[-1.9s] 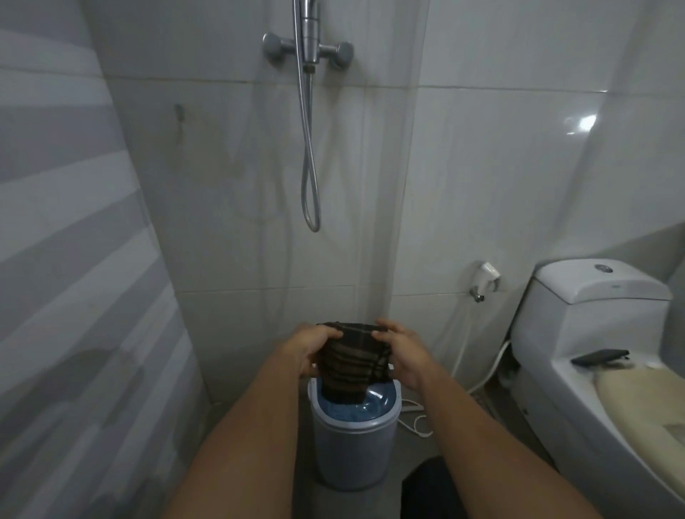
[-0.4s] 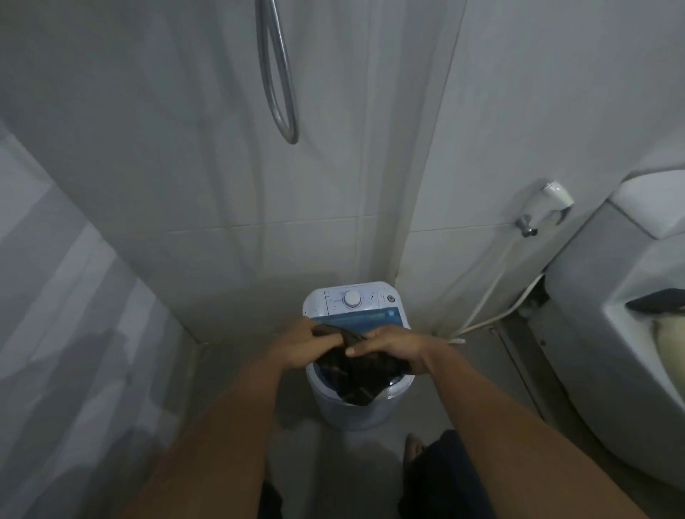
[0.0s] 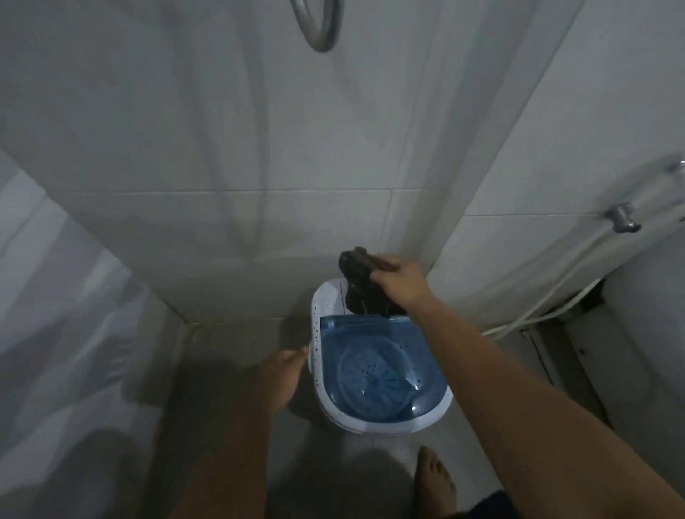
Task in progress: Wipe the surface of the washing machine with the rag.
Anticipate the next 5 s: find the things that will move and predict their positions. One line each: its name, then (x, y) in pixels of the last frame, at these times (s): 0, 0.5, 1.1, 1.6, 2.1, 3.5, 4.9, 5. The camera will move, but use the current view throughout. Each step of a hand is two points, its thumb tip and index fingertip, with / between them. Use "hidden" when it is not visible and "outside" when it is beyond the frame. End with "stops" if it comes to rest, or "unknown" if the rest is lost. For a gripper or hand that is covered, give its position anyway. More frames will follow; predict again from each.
dark plaid rag: (364, 281) (331, 301) (330, 302) (337, 303) (348, 279) (400, 298) (409, 285) (416, 291)
left hand: (308, 344)/(308, 375) (310, 361)/(317, 362) stops
right hand: (371, 278)/(365, 261) (333, 328)/(334, 306) (343, 327)/(337, 309) (353, 328)/(345, 308) (358, 304)/(358, 287) (411, 319)/(400, 301) (420, 279)/(426, 267) (430, 289)/(430, 278)

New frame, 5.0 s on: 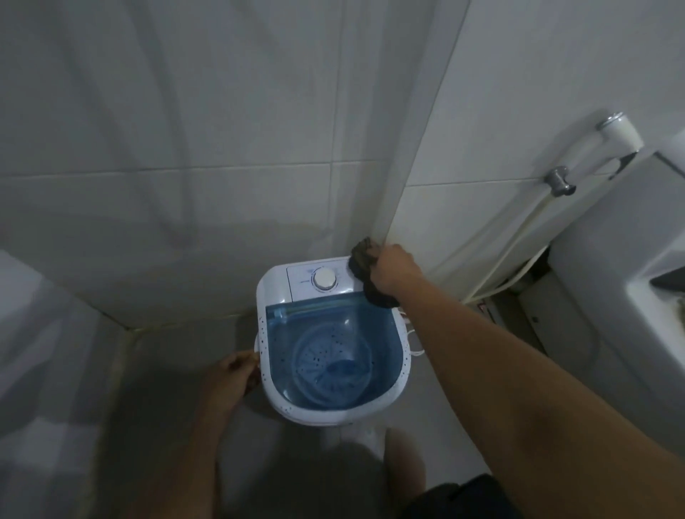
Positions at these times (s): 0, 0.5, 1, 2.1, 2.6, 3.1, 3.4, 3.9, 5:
dark plaid rag: (366, 271) (405, 305) (393, 302) (388, 398) (382, 401) (273, 415) (279, 414) (255, 284) (263, 394)
right hand: (380, 267)/(381, 256) (409, 293)/(400, 281) (400, 298)/(390, 282) (394, 414)/(396, 384) (389, 418)/(386, 386) (289, 428)/(277, 401) (296, 424)/(284, 396) (268, 281)/(262, 267) (267, 387)/(253, 376)

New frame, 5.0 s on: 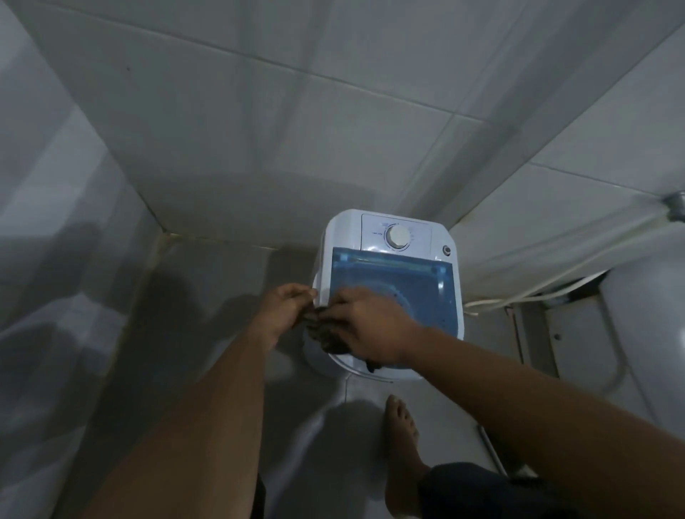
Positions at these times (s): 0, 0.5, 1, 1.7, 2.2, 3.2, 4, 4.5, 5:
dark plaid rag: (324, 332) (323, 301) (358, 240) (388, 264) (441, 271) (409, 340) (360, 349) (446, 276) (389, 343)
right hand: (332, 326)/(316, 312) (331, 309)/(321, 283) (368, 244)/(364, 230) (398, 264)/(392, 248) (447, 270)/(446, 256) (412, 367)/(420, 333) (367, 374)/(374, 342) (448, 291)/(456, 275) (391, 368)/(399, 340)

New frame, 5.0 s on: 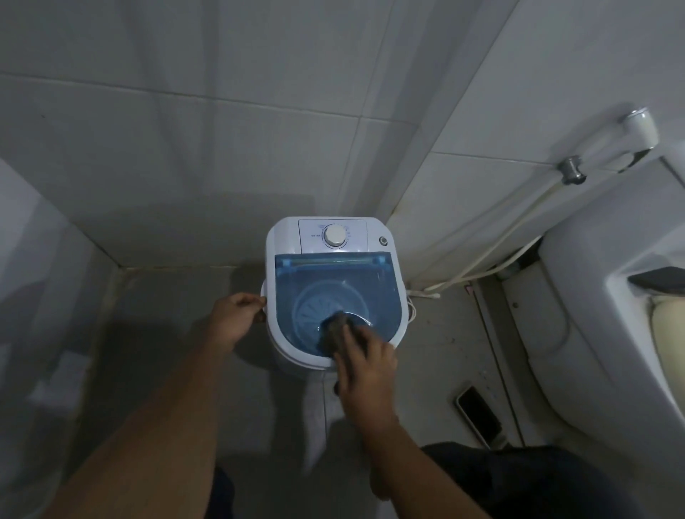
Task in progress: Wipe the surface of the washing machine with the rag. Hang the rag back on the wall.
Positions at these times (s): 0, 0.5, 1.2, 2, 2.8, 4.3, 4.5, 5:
dark plaid rag: (336, 334) (385, 329) (329, 322) (314, 268) (260, 275) (295, 310) hidden hidden
left hand: (264, 303)/(264, 304) (262, 305)/(264, 305) (263, 305)/(263, 306) (265, 303)/(263, 305) (264, 306)/(265, 308) (231, 223)/(251, 176) unknown
right hand: (339, 356)/(345, 329) (386, 343)/(400, 320) (337, 326)/(343, 303) (320, 278)/(323, 251) (271, 288)/(257, 262) (375, 287)/(389, 243) unknown

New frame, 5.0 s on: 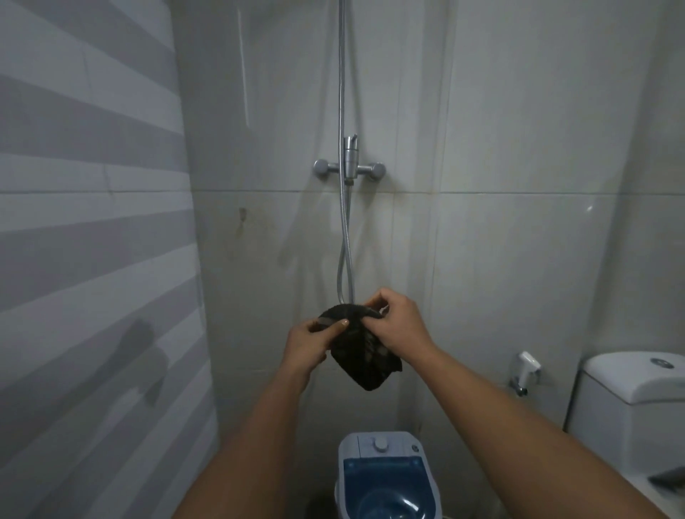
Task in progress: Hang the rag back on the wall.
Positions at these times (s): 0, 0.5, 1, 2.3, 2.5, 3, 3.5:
dark plaid rag: (362, 347) (358, 339) (337, 320) (314, 310) (285, 291) (245, 239) (242, 244)
left hand: (348, 323)/(341, 325) (343, 305)/(349, 296) (314, 281)/(314, 276) (308, 292)/(304, 292) (277, 273)/(261, 264) (226, 221)/(229, 217) (230, 223)/(229, 220)
right hand: (362, 317)/(366, 313) (359, 323)/(362, 315) (337, 295)/(336, 290) (316, 289)/(326, 283) (285, 265)/(292, 266) (252, 218)/(250, 217) (251, 221)/(250, 216)

